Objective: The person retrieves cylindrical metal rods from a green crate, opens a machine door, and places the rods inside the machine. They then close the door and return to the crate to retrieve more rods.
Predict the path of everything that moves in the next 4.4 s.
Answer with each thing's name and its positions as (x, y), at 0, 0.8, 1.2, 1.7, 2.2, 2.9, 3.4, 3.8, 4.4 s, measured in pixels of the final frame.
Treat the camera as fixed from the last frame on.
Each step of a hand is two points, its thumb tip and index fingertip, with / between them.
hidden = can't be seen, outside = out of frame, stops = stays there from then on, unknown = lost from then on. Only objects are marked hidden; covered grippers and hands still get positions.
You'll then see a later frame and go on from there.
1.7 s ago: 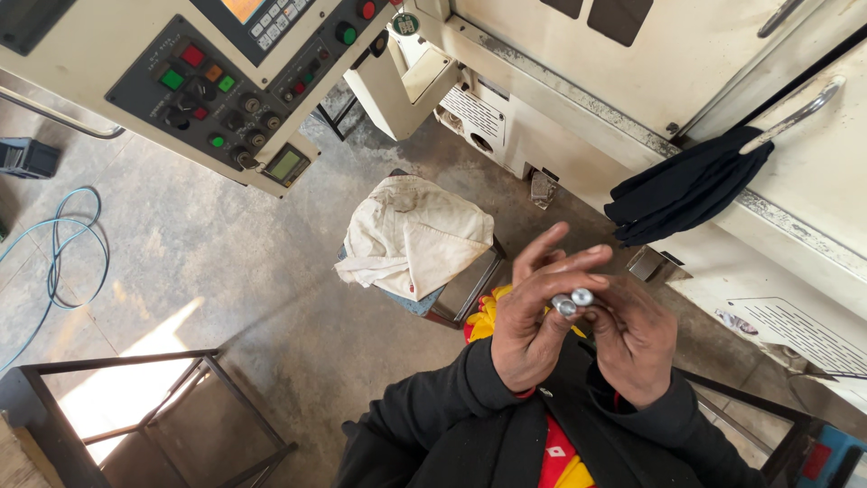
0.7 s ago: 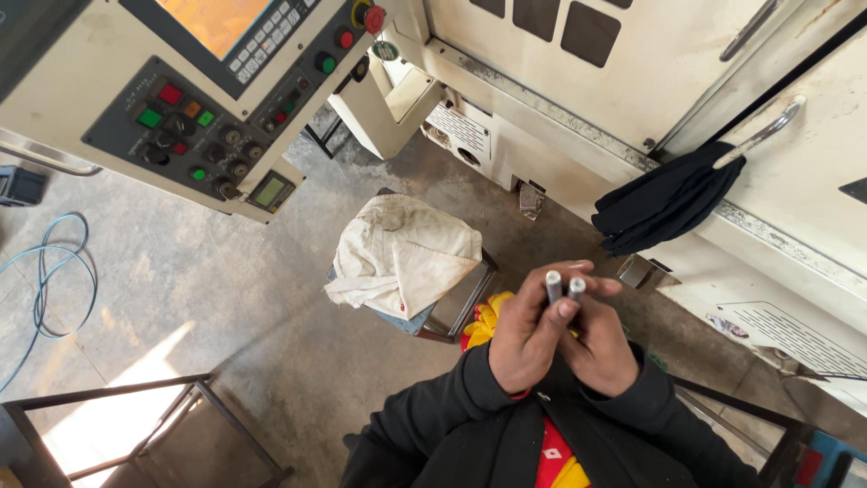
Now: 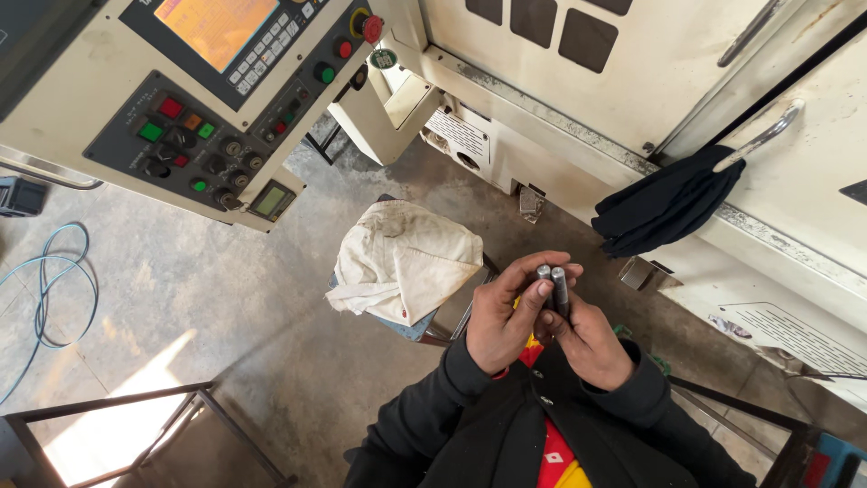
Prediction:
pair of shiny steel rods: (553, 286) (526, 326) (527, 334) (558, 345) outside outside outside outside outside
notched metal gauge plate: hidden hidden hidden hidden outside outside outside outside (611, 446)
left hand: (546, 280)/(560, 258) (506, 304)/(549, 315) (506, 315)/(546, 319) (538, 324)/(571, 315) (645, 410)/(666, 413) outside outside outside (629, 431)/(643, 432)
right hand: (545, 314)/(542, 316) (535, 302)/(532, 282) (510, 313)/(510, 292) (547, 355)/(557, 337) outside outside outside outside outside

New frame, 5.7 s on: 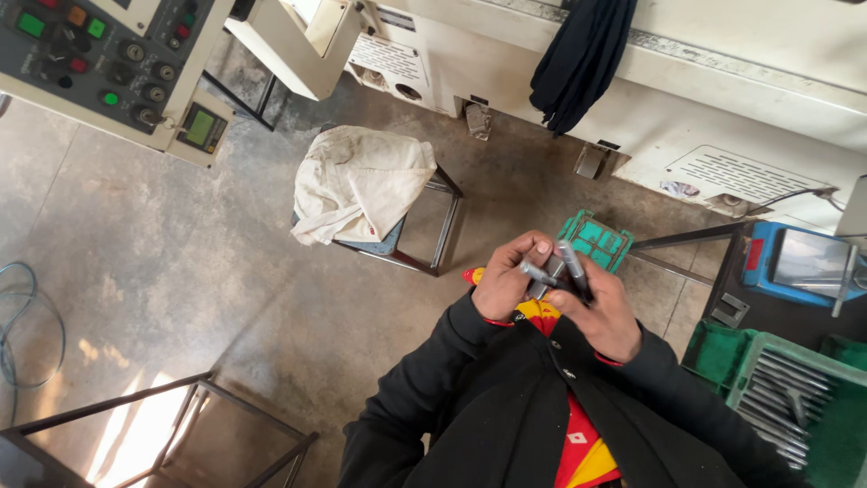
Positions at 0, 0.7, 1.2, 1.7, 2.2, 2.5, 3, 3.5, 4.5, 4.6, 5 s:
pair of shiny steel rods: (562, 274) (564, 271) (581, 266) (564, 272) (588, 292) (562, 274) (573, 297) (604, 302) (769, 349) (773, 388) (814, 398)
notched metal gauge plate: (546, 275) (538, 277) (533, 277) (542, 291) (540, 275) (531, 283) (551, 285) (552, 298) (615, 295) (622, 296) (630, 305)
left hand: (543, 245)/(554, 258) (533, 235)/(553, 257) (525, 238)/(541, 251) (543, 247)/(557, 266) (535, 240)/(550, 257) (531, 243)/(548, 261) (550, 258)/(563, 278) (553, 258)/(570, 276) (645, 261)/(648, 282) (658, 265)/(659, 286) (673, 279)/(667, 298)
right hand: (552, 293)/(553, 265) (556, 283)/(560, 271) (565, 284)/(574, 257) (567, 288)/(573, 278) (546, 292)/(568, 285) (557, 289)/(557, 275) (550, 316)/(568, 301) (587, 311)/(594, 286) (735, 332)/(722, 333) (775, 366)/(766, 362) (793, 384)/(801, 384)

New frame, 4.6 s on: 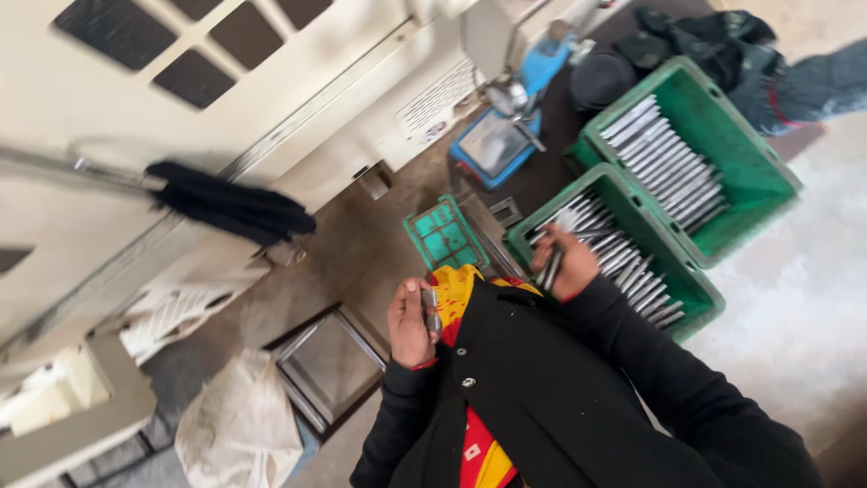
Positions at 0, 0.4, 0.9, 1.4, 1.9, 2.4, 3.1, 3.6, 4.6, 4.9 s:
pair of shiny steel rods: (555, 253) (585, 217) (701, 171) (716, 220) (703, 214) hidden hidden (708, 220) stops
notched metal gauge plate: (431, 310) (445, 305) (441, 317) (435, 321) (436, 324) (437, 320) (433, 320) (458, 295) (590, 215) (590, 215)
left hand: (408, 283)/(428, 289) (428, 275)/(445, 284) (425, 292)/(441, 300) (419, 296)/(434, 304) (419, 299)/(434, 306) (419, 295)/(435, 302) (415, 297)/(430, 303) (450, 290)/(454, 273) (451, 294)/(456, 283) (446, 291)/(450, 281)
right hand: (552, 222)/(545, 227) (578, 209)/(582, 203) (676, 180)/(687, 177) (724, 187)/(745, 172) (721, 170)/(731, 145) (698, 173)/(697, 140) (650, 157)/(672, 114) (504, 253)/(498, 232) (544, 253)/(542, 228) (543, 247)/(540, 225)

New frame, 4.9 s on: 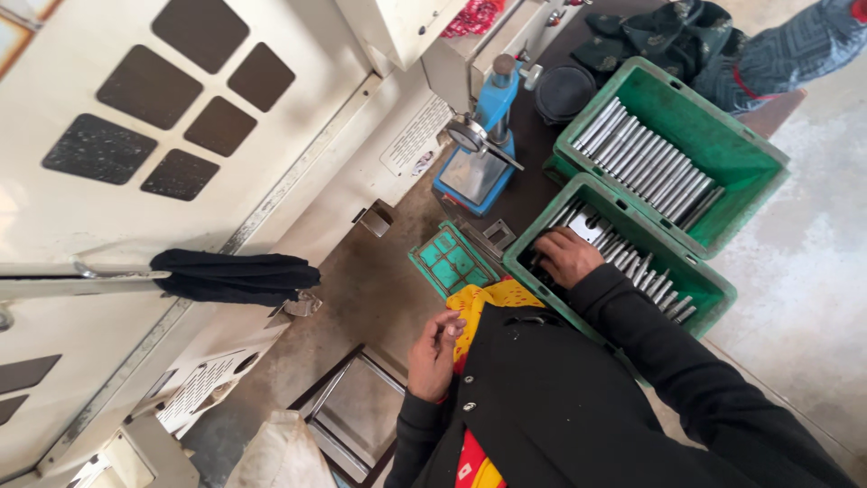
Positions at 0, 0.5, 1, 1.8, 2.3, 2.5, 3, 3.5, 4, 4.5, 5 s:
single steel rod: hidden hidden hidden (414, 346) (366, 383) (368, 411) (400, 458) outside outside (321, 431) (352, 409)
single steel rod: hidden hidden hidden (417, 336) (364, 372) (362, 400) (386, 449) (428, 482) (359, 407) (346, 366) (339, 404)
left hand: (453, 326)/(455, 315) (459, 333)/(462, 322) (462, 337)/(464, 324) (409, 338)/(414, 326) (354, 378)/(360, 356) (354, 402)/(360, 381) (379, 444)/(385, 424) (444, 482)/(429, 469) outside/(341, 487) (328, 425)/(323, 405) (357, 412)/(353, 394)
right hand: (542, 262)/(535, 242) (566, 264)/(562, 240) (558, 261)/(563, 245) (449, 326)/(430, 290) (401, 380)/(368, 364) (394, 414)/(358, 403) (415, 471)/(381, 465) outside/(434, 477) (370, 429)/(360, 429) (344, 379)/(354, 378) (367, 415)/(341, 411)

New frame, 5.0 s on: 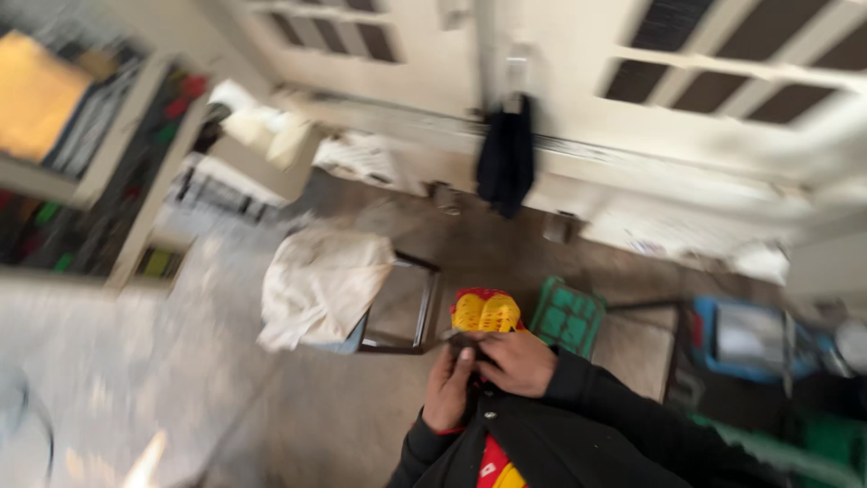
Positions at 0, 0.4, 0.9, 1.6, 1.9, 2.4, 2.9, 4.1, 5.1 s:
single steel rod: (465, 343) (477, 383) (502, 451) (502, 459) (489, 409) (545, 372) (551, 361) (416, 215) (459, 41)
single steel rod: (474, 335) (488, 381) (516, 449) (557, 425) (676, 403) (682, 399) hidden (512, 52) (503, 73)
left hand: (467, 351)/(475, 336) (470, 369)/(484, 363) (500, 440)/(511, 429) (501, 459)/(517, 439) (481, 415)/(493, 400) (543, 373)/(549, 359) (556, 356)/(555, 346) (421, 209)/(423, 199) (479, 30)/(486, 30)
right hand: (480, 368)/(468, 339) (549, 381)/(555, 364) (614, 485)/(622, 470) (543, 432)/(528, 413) (657, 397)/(655, 380) (656, 370)/(659, 365) (623, 339)/(633, 341) (490, 41)/(503, 45) (494, 57)/(505, 52)

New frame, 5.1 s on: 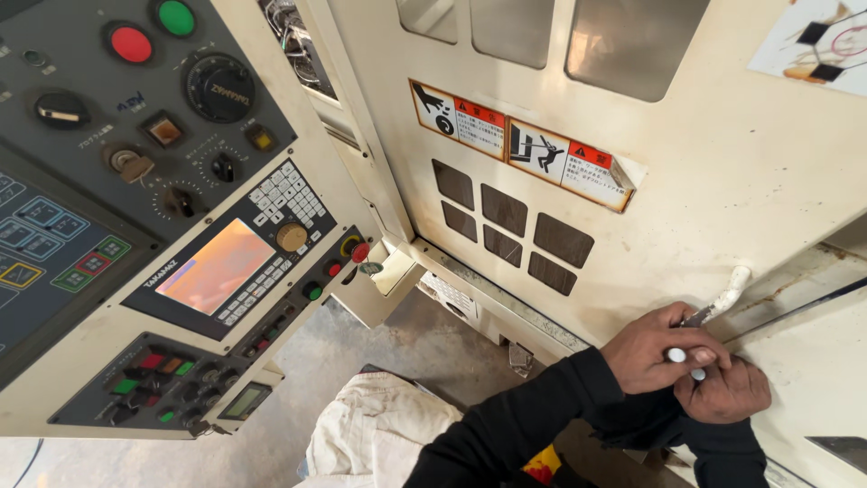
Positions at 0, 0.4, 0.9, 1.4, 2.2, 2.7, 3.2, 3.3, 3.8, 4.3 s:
single steel rod: (675, 355) (683, 364) (682, 364) (682, 365) (683, 365) (690, 363) stops
left hand: (711, 362)/(718, 363) (697, 371)/(719, 364) (701, 371)/(718, 362) (697, 374)/(717, 364) (694, 374)/(717, 364) (708, 373)/(722, 361) stops

